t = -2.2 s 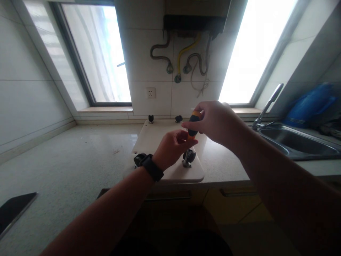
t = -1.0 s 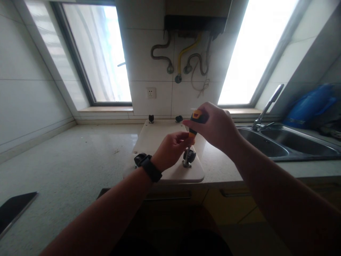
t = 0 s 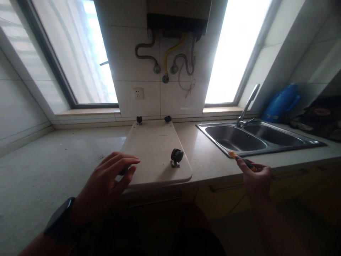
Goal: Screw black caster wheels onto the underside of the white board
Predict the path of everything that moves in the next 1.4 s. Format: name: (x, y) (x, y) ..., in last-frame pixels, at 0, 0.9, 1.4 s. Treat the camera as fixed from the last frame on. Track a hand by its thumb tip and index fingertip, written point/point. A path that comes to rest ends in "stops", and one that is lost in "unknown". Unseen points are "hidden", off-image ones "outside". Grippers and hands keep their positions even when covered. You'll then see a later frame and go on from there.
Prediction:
orange and black screwdriver: (236, 158) (230, 160) (228, 160)
left hand: (133, 169)/(140, 163) (104, 152)/(110, 153) (113, 159)/(114, 158)
right hand: (238, 159)/(253, 164) (231, 164)/(238, 162) (228, 165)/(234, 161)

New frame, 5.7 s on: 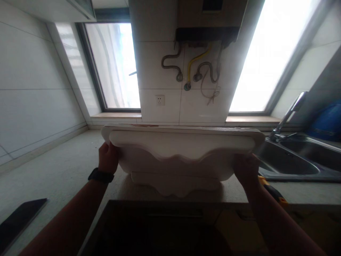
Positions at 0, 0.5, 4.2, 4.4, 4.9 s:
white board with black casters: (180, 156) (178, 155) (195, 147) (197, 147) (213, 143)
left hand: (117, 139)/(119, 145) (120, 149)/(127, 155) unknown
right hand: (234, 151)/(235, 156) (230, 153)/(226, 155) (207, 173)/(220, 156) (215, 173)/(219, 159) (210, 175)/(209, 160)

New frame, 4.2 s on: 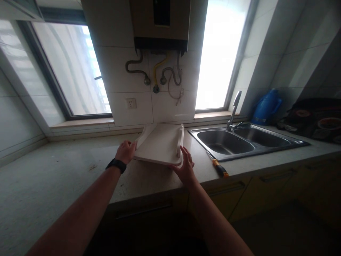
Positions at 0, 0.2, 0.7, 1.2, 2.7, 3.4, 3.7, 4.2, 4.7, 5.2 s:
white board with black casters: (160, 143) (163, 143) (177, 138) (180, 138) (187, 137) stops
orange and black screwdriver: (216, 164) (216, 164) (216, 164) (216, 164) (223, 165) (199, 143) (182, 144) stops
right hand: (172, 164)/(181, 147) (178, 163)/(180, 150) (175, 165)/(174, 153) (178, 164)/(181, 152) (227, 171)/(232, 167) (204, 146)/(209, 144) (184, 147)/(188, 145) (185, 155)/(194, 144) stops

